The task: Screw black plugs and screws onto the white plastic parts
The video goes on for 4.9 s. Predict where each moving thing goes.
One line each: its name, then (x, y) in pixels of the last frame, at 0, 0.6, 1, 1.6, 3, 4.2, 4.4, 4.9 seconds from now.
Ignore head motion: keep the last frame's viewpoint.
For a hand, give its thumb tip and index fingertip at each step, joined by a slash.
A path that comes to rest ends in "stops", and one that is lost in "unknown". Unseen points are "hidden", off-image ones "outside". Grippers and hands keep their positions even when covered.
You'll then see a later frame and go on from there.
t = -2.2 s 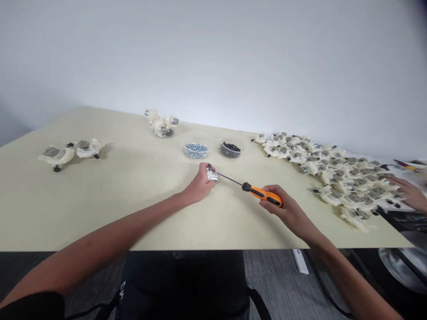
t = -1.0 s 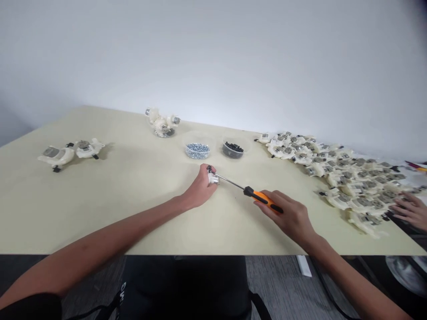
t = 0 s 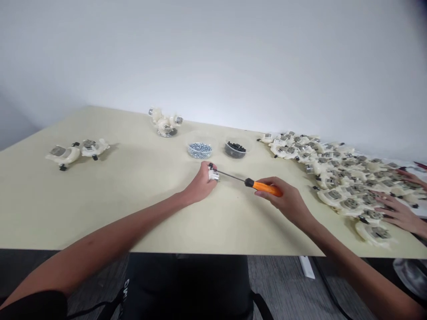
orange and black screwdriver: (256, 185) (255, 189) (259, 197) (257, 184) (256, 197) (257, 182) stops
white plastic part: (213, 174) (213, 175) (215, 181) (213, 179) (213, 188) (209, 171) (213, 173) (213, 173)
left hand: (213, 181)/(214, 170) (212, 182)/(215, 170) (218, 187)/(218, 176) (213, 186)/(213, 174) (215, 192)/(214, 181) (214, 169)/(208, 162) (213, 166)/(212, 162) (212, 167)/(212, 162)
right hand: (256, 194)/(256, 189) (256, 191)/(257, 201) (266, 208)/(259, 193) (260, 192)/(257, 187) (265, 205)/(256, 193) (236, 183)/(241, 164) (219, 171)/(215, 166) (219, 168)/(216, 167)

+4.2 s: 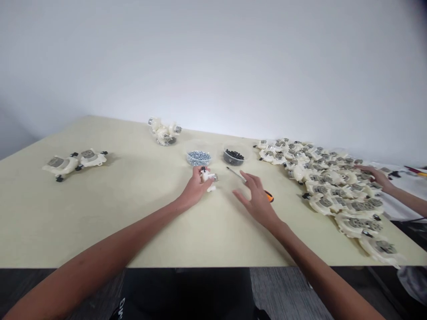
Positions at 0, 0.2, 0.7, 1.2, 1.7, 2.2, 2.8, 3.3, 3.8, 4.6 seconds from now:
white plastic part: (209, 179) (213, 181) (213, 181) (214, 179) (212, 179) (219, 184) (210, 287) outside (212, 309) (207, 302)
left hand: (214, 177)/(208, 170) (212, 174)/(212, 170) (212, 174)/(211, 170) (212, 174)/(211, 168) (209, 168)/(210, 168) (212, 173)/(212, 177) (200, 287)/(198, 283) outside/(201, 317) (197, 313)/(193, 302) (193, 312)/(190, 291)
right hand: (236, 191)/(240, 171) (219, 179)/(214, 174) (219, 176)/(215, 174) (219, 176)/(216, 174) (219, 176)/(215, 174) (226, 182)/(220, 177) (222, 306)/(209, 288) outside outside/(214, 306) outside/(212, 307)

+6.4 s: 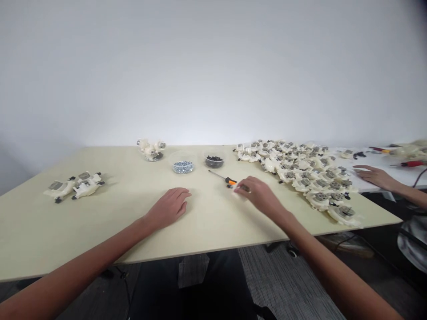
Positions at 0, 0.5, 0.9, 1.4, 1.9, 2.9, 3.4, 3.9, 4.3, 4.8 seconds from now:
white plastic part: (241, 190) (196, 195) stops
small black plug: hidden hidden hidden hidden hidden hidden (199, 162) (192, 171) stops
small silver screw: hidden hidden hidden hidden hidden hidden (175, 170) (187, 175) (190, 177) (190, 177)
left hand: (185, 202)/(192, 197) (188, 160)/(188, 162) (189, 167)/(187, 167) (185, 162)/(187, 162) (188, 152)/(188, 153) (176, 173)/(176, 172) (175, 170)/(176, 169) (185, 176)/(186, 175) (190, 181)/(189, 180) (189, 179)/(189, 178)
right hand: (235, 189)/(237, 190) (209, 156)/(209, 157) (207, 163)/(209, 161) (206, 160)/(208, 157) (207, 158)/(207, 156) (203, 152)/(204, 152) (200, 161)/(199, 157) (194, 172)/(193, 167) (193, 174)/(192, 169) (193, 173)/(191, 169)

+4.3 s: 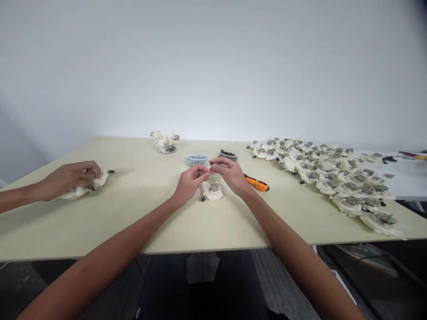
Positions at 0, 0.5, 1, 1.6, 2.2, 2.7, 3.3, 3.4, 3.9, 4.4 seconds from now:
right hand: (213, 167)/(211, 162) (213, 166)/(210, 162) (212, 166)/(210, 163) (210, 169)/(209, 167) (212, 171)/(209, 168) (212, 171)/(207, 166) (211, 171)/(208, 169) stops

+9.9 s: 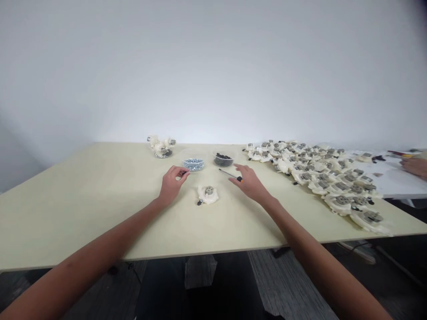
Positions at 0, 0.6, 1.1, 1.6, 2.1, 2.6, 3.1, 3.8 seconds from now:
orange and black screwdriver: (243, 181) (226, 179) (224, 180) (225, 180) (227, 177) stops
small black plug: (187, 172) (188, 172) (190, 174) (192, 176) stops
small silver screw: hidden (191, 171) (193, 174) (195, 176) stops
right hand: (229, 179)/(231, 167) (229, 183)/(225, 177) (227, 184)/(223, 179) (231, 184)/(230, 175) (236, 173)/(233, 173) (235, 176)/(234, 170) (238, 170)/(235, 170) (238, 170)/(234, 169)

